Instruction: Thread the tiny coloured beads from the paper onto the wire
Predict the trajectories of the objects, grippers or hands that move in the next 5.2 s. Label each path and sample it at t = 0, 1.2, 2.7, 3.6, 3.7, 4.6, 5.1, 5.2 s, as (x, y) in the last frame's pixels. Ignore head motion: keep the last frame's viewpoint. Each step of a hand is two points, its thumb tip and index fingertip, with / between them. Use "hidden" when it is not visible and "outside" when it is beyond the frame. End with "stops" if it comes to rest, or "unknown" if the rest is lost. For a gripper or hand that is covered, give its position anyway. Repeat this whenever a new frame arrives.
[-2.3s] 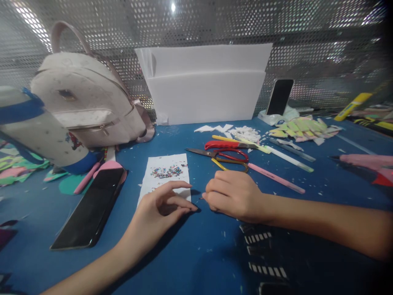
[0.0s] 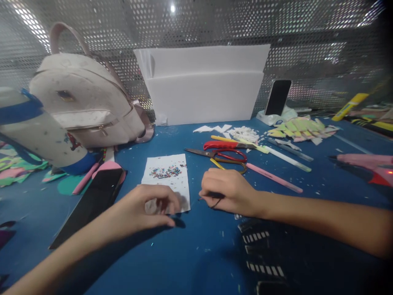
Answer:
thin dark wire with beads: (216, 203) (216, 203) (224, 202) (224, 205) stops
left hand: (178, 222)/(178, 217) (160, 248)/(159, 250) (190, 199)/(185, 184) (194, 202)/(189, 182) (194, 202)/(188, 182) (193, 202)/(189, 183) (194, 202)/(192, 203) (195, 201)/(193, 203)

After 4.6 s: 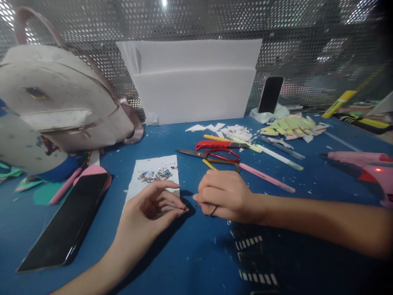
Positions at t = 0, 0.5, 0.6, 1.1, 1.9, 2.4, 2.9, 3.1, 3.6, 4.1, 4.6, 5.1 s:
thin dark wire with beads: (213, 211) (213, 211) (213, 211) (214, 215) (208, 213) (207, 208) (211, 210) (212, 210) (211, 208) (212, 208) (192, 192) (189, 199)
left hand: (182, 209)/(177, 188) (183, 209)/(181, 210) (183, 208)/(181, 210) (183, 210)/(183, 211) (187, 213)/(190, 221) (185, 208)/(188, 215) (180, 215)/(187, 222) (182, 217)/(189, 226) (176, 210)/(182, 223) (165, 201)/(171, 209) (167, 202)/(173, 213) (183, 212)/(189, 224)
right hand: (201, 197)/(202, 203) (201, 198)/(202, 203) (200, 198)/(202, 203) (199, 202)/(203, 208) (192, 221)/(193, 214) (195, 205)/(194, 208) (196, 202)/(196, 204) (196, 201)/(195, 204) (194, 204)/(193, 204) (194, 199)/(192, 200) (194, 197)/(189, 193) (195, 209)/(191, 208)

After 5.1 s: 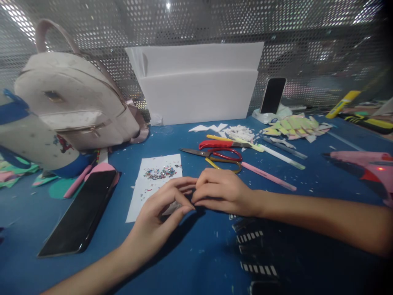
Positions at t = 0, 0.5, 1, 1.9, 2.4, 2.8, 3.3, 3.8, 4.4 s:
thin dark wire with beads: (193, 193) (190, 185) stops
left hand: (188, 205)/(193, 216) (183, 197)/(187, 206) (165, 180)/(167, 178) (160, 180)/(160, 182) (152, 177)/(160, 177) (156, 177)/(160, 178) (159, 179)/(164, 180) (162, 180)/(162, 182) (161, 180)/(161, 183)

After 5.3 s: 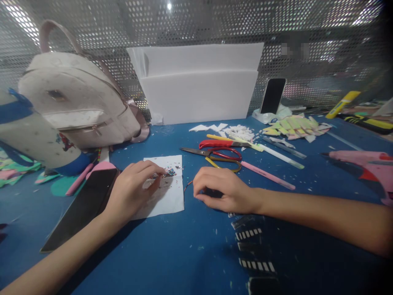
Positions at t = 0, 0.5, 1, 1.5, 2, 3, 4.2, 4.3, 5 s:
left hand: (159, 176)/(165, 176) (167, 182)/(169, 185) (190, 211)/(195, 216) (185, 204)/(187, 207) (183, 202)/(186, 206) (185, 203)/(187, 205) (185, 203)/(189, 207) (184, 203)/(189, 205) (185, 203)/(185, 204)

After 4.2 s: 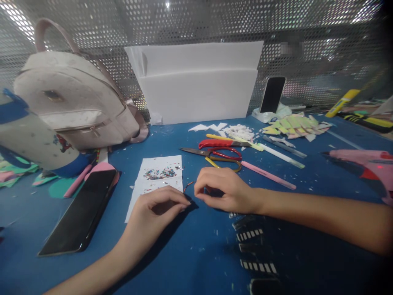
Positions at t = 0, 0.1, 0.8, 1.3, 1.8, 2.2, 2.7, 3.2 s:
left hand: (185, 204)/(189, 208) (184, 205)/(189, 207) (185, 204)/(185, 205) (183, 200)/(181, 200) (181, 198)/(180, 198) (181, 200)/(181, 202) (189, 208)/(188, 211) (193, 212)/(187, 214)
right hand: (200, 195)/(199, 199) (200, 195)/(199, 198) (201, 195)/(202, 199) (202, 193)/(205, 197) (202, 193)/(205, 197) (201, 195)/(204, 198) (198, 207)/(196, 208) (198, 209)/(197, 211)

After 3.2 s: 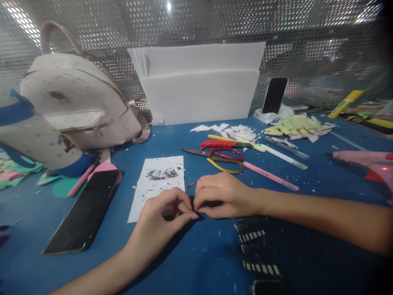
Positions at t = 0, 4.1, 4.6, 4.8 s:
thin dark wire with beads: (191, 185) (203, 190) stops
left hand: (196, 213)/(190, 215) (162, 188)/(161, 190) (164, 181)/(162, 181) (181, 180)/(178, 184)
right hand: (201, 210)/(199, 212) (205, 174)/(207, 175) (205, 175)/(206, 177) (205, 176)/(206, 178)

